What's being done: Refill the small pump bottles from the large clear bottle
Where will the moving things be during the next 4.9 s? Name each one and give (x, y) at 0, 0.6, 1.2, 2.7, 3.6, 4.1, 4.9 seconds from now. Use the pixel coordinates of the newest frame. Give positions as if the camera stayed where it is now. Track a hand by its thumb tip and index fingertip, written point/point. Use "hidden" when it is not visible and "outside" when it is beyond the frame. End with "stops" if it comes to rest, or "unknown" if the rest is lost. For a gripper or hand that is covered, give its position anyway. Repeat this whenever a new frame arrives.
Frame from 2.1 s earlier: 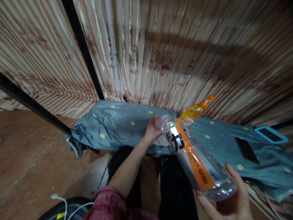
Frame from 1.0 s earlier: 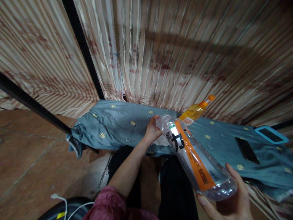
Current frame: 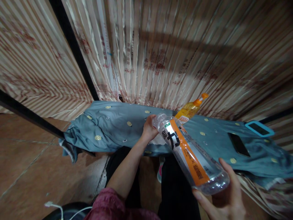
large clear bottle with orange label: (189, 154) (188, 152) (191, 156) (192, 157) stops
right hand: (193, 181)/(222, 160) (191, 182)/(221, 160) (195, 185)/(226, 164) (196, 185)/(225, 169) (197, 190)/(225, 172) (197, 190)/(223, 173) (197, 187)/(226, 169)

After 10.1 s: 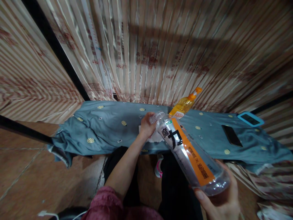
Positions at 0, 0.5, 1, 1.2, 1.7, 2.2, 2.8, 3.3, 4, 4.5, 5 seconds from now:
right hand: (192, 180)/(218, 162) (192, 180)/(218, 162) (191, 182)/(217, 162) (191, 182)/(218, 162) (191, 181)/(218, 162) (191, 187)/(219, 161) (191, 183)/(219, 160) stops

